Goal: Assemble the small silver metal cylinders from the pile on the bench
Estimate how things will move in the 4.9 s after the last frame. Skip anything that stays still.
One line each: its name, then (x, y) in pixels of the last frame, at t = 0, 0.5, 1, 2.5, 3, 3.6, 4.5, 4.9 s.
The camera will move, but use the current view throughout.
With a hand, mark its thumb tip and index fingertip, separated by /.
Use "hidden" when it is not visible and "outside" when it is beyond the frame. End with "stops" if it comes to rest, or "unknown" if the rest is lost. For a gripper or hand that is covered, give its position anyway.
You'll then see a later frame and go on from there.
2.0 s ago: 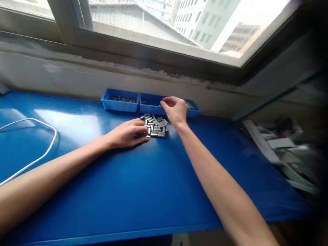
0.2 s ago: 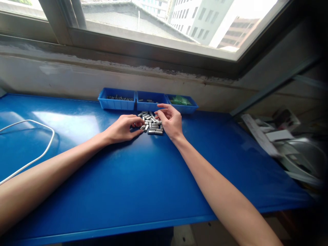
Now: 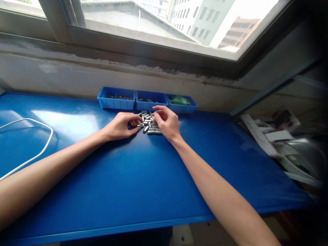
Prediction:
small silver metal cylinder: (141, 125) (141, 117) (143, 114) hidden hidden hidden hidden hidden
left hand: (141, 129)/(144, 124) (141, 120)/(139, 113) (143, 122)/(142, 112) (141, 115)/(138, 110) (141, 118)/(139, 109) (147, 135)/(154, 129) (147, 136)/(150, 134) (144, 121)/(143, 115)
right hand: (153, 113)/(152, 109) (147, 119)/(144, 113) (145, 114)/(145, 112) (148, 118)/(144, 115) (141, 122)/(141, 120) (155, 104)/(157, 99) (153, 112)/(150, 110) (152, 114)/(148, 112)

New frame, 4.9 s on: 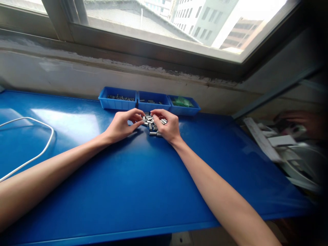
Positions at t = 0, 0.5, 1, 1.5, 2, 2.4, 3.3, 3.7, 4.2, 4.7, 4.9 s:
small silver metal cylinder: hidden hidden hidden hidden hidden (143, 115) (155, 99) hidden hidden hidden hidden
small silver metal cylinder: hidden hidden hidden hidden hidden hidden hidden hidden (149, 131) (143, 117) (141, 115)
left hand: (145, 123)/(145, 117) (147, 123)/(142, 111) (149, 142)/(154, 138) (148, 136)/(151, 131) (148, 132)/(150, 129) (144, 117)/(140, 112) (149, 136)/(157, 128) (149, 138)/(160, 132) (148, 134)/(151, 132) (144, 119)/(143, 109) (142, 116)/(140, 108)
right hand: (153, 116)/(150, 113) (145, 124)/(142, 119) (154, 111)/(153, 98) (154, 115)/(151, 110) (153, 116)/(150, 112) (148, 126)/(142, 120) (155, 112)/(155, 96) (155, 113)/(153, 101) (155, 116)/(152, 109) (152, 119)/(148, 113) (147, 123)/(143, 115)

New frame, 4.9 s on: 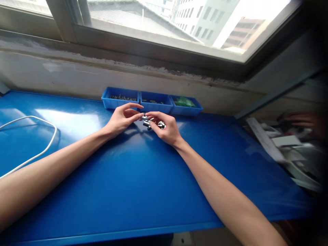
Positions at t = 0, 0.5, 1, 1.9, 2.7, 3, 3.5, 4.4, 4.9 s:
small silver metal cylinder: hidden hidden hidden hidden (148, 116) (147, 117) (162, 102) hidden hidden
left hand: (145, 115)/(143, 108) (146, 114)/(145, 109) (153, 137)/(161, 131) (153, 143)/(162, 141) (149, 119)/(145, 115) (148, 119)/(144, 116) (152, 131)/(153, 127) (150, 131)/(155, 127) (148, 119)/(144, 112)
right hand: (150, 123)/(146, 115) (152, 116)/(149, 111) (158, 111)/(157, 102) (160, 111)/(156, 113) (156, 116)/(153, 112) (151, 120)/(148, 116) (163, 110)/(162, 100) (162, 113)/(162, 104) (148, 123)/(144, 117)

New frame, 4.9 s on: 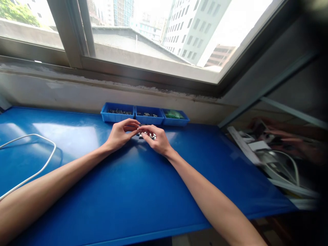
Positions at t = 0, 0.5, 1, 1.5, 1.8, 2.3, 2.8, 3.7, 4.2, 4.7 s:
small silver metal cylinder: (139, 128) (147, 120) hidden hidden hidden hidden hidden hidden hidden hidden
small silver metal cylinder: hidden hidden hidden (145, 138) (143, 132) (142, 130) (154, 110) hidden hidden hidden
left hand: (142, 131)/(139, 124) (140, 129)/(139, 122) (146, 145)/(152, 141) (145, 143)/(143, 142) (143, 136)/(143, 132) (143, 132)/(139, 127) (143, 138)/(141, 136) (142, 132)/(141, 125) stops
right hand: (143, 134)/(138, 129) (151, 122)/(148, 119) (154, 125)/(152, 120) (155, 126)/(152, 122) (154, 126)/(152, 122) (146, 130)/(142, 128) (157, 117)/(155, 112) (148, 128)/(145, 124) (145, 132)/(142, 129) (150, 126)/(147, 124)

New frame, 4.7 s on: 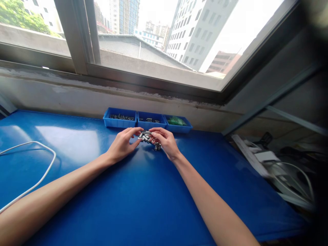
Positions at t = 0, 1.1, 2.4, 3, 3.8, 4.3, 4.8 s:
left hand: (141, 138)/(144, 130) (145, 138)/(142, 135) (141, 141)/(143, 140) (141, 137)/(141, 134) (144, 140)/(143, 128) (143, 143)/(145, 141) (145, 140)/(142, 132)
right hand: (152, 133)/(150, 131) (155, 133)/(153, 127) (158, 130)/(156, 121) (157, 132)/(155, 125) (150, 136)/(147, 131) (159, 131)/(158, 124) (148, 139)/(145, 133)

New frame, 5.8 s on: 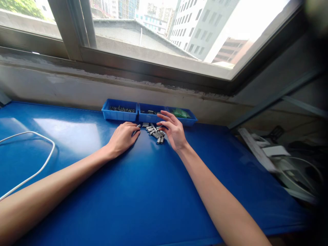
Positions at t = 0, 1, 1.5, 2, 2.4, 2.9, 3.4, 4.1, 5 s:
small silver metal cylinder: (139, 126) (150, 124) hidden hidden hidden hidden hidden hidden hidden
left hand: (141, 131)/(143, 130) (145, 131)/(145, 125) (145, 135)/(147, 128) (143, 127)/(141, 119) (145, 133)/(142, 117) (145, 131)/(148, 125) (142, 131)/(144, 125) (145, 129)/(140, 113) (147, 135)/(151, 127)
right hand: (162, 122)/(161, 112) (155, 128)/(152, 122) (161, 124)/(160, 113) (155, 128)/(152, 121) (148, 136)/(143, 127) (161, 124)/(163, 108) (159, 125)/(159, 113) (150, 134)/(145, 124) (159, 124)/(158, 111)

